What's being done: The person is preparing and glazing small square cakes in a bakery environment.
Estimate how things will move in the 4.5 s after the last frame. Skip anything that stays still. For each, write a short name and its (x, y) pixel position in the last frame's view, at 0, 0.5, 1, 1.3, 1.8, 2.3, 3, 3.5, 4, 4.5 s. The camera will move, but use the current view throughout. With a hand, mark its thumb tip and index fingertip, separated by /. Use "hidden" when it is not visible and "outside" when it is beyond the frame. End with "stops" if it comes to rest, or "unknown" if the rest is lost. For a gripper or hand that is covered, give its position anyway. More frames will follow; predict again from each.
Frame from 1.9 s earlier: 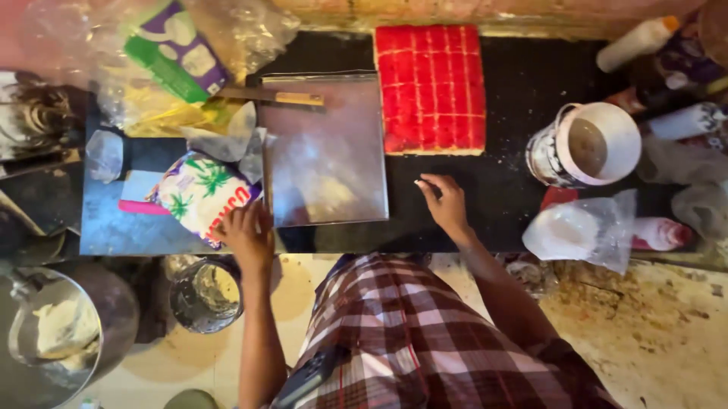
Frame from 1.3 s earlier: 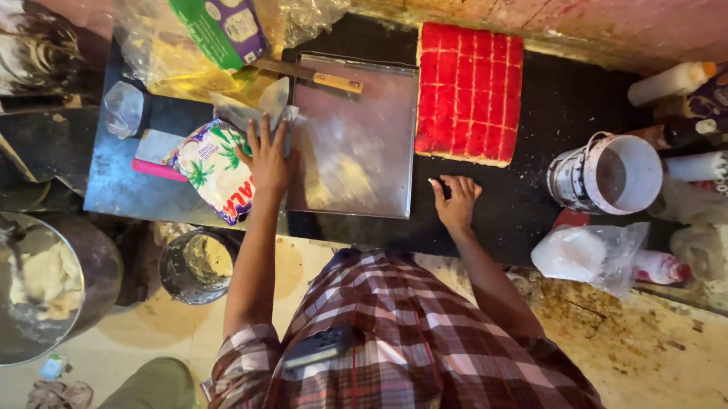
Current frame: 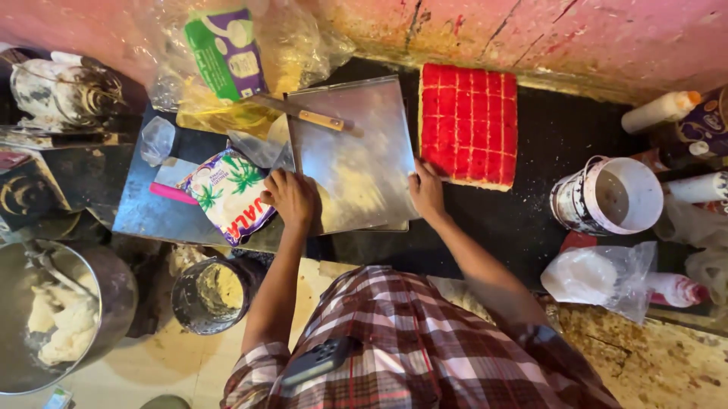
left hand: (302, 176)/(295, 179) (305, 198)/(293, 195) (293, 207)/(288, 205) (298, 210)/(285, 203) (450, 222)/(462, 206) (491, 234)/(501, 215) (473, 239)/(477, 222) (452, 242)/(456, 223) (401, 239)/(400, 230) (215, 185)/(203, 181)
right hand: (413, 175)/(413, 157) (407, 181)/(420, 161) (407, 201)/(411, 177) (470, 202)/(479, 182) (598, 210)/(603, 203) (587, 224)/(583, 216) (613, 218)/(596, 205) (586, 228)/(586, 208) (574, 217)/(570, 212) (584, 201)/(585, 194)

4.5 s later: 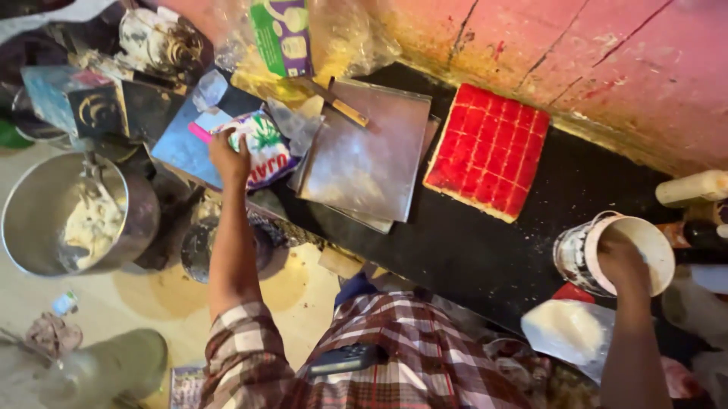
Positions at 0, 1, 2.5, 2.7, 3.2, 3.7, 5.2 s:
small clear plastic cup: (209, 90) (222, 72) hidden hidden hidden (594, 212) (576, 216)
left hand: (242, 135)/(232, 128) (221, 68)/(218, 61) (609, 231)/(642, 231) (605, 226)/(630, 227) (622, 224)/(639, 222) (616, 223)/(635, 207) (599, 222)/(605, 220)
right hand: (596, 247)/(600, 241) (632, 225)/(636, 227) (600, 251)/(611, 251) (601, 252)/(611, 249) (598, 249)/(605, 252) (592, 247)/(599, 253) (585, 252)/(584, 236)

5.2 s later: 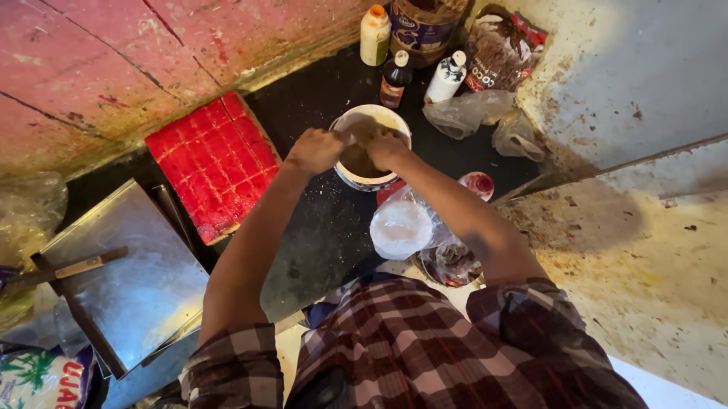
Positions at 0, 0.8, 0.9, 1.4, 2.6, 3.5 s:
small clear plastic cup: (347, 139) (311, 107) (300, 100) (324, 69) (362, 46) (362, 46)
left hand: (338, 146)/(341, 139) (289, 105)/(300, 96) (283, 95)/(287, 91) (307, 65)/(305, 59) (94, 366)/(40, 382) (98, 357)/(54, 373)
right hand: (376, 156)/(366, 145) (371, 159)/(362, 151) (369, 163)/(366, 160) (375, 170)/(367, 161) (347, 156)/(348, 147) (404, 96)/(416, 100)

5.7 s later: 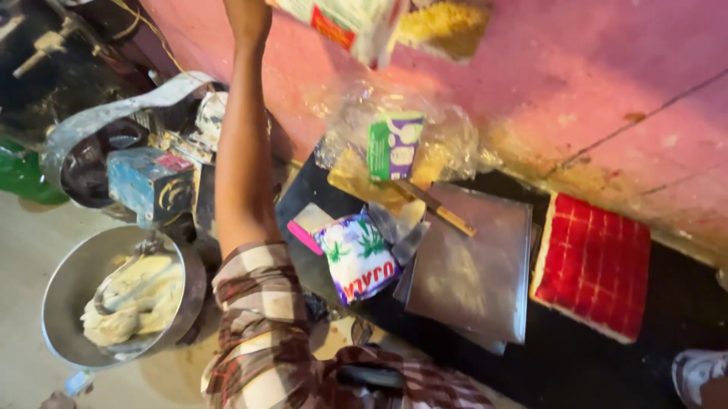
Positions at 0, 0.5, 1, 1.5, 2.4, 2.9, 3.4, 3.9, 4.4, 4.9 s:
red-stained white squeeze bottle: hidden hidden hidden (427, 164) outside outside outside outside outside outside

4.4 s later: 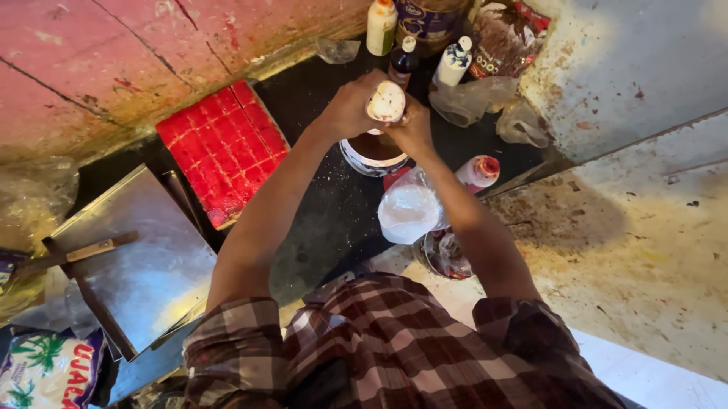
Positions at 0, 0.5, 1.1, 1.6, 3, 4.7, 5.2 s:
red-stained white squeeze bottle: (384, 107) (383, 102) (381, 107) (372, 109) (300, 98) (349, 77) (349, 77)
left hand: (390, 124)/(389, 86) (396, 112)/(385, 71) (393, 114)/(386, 72) (388, 110)/(378, 69) (179, 345)/(184, 347) unknown
right hand: (376, 122)/(385, 94) (382, 114)/(389, 81) (381, 120)/(390, 93) (375, 119)/(384, 95) (306, 78)/(300, 73) (402, 137)/(397, 138) (395, 146)/(382, 129)

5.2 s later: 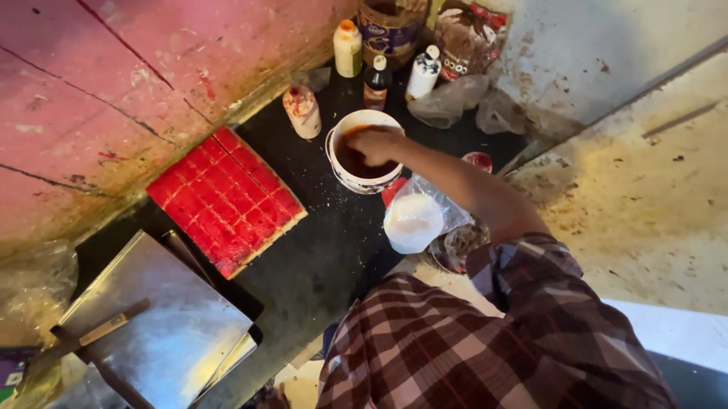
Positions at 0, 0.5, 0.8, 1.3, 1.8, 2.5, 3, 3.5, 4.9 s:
dark brown bottle with white cap: (377, 83) (377, 83) (377, 83) (371, 98) (361, 88) (331, 75) (332, 80) (355, 104) (338, 114)
right hand: (364, 161)/(349, 147) (369, 182)/(369, 183) (357, 181)/(357, 182) (355, 172)/(362, 172) (350, 170)/(361, 171) (348, 163)/(358, 165) (348, 164)/(357, 167) (349, 166)/(352, 165) (348, 194)/(346, 184)

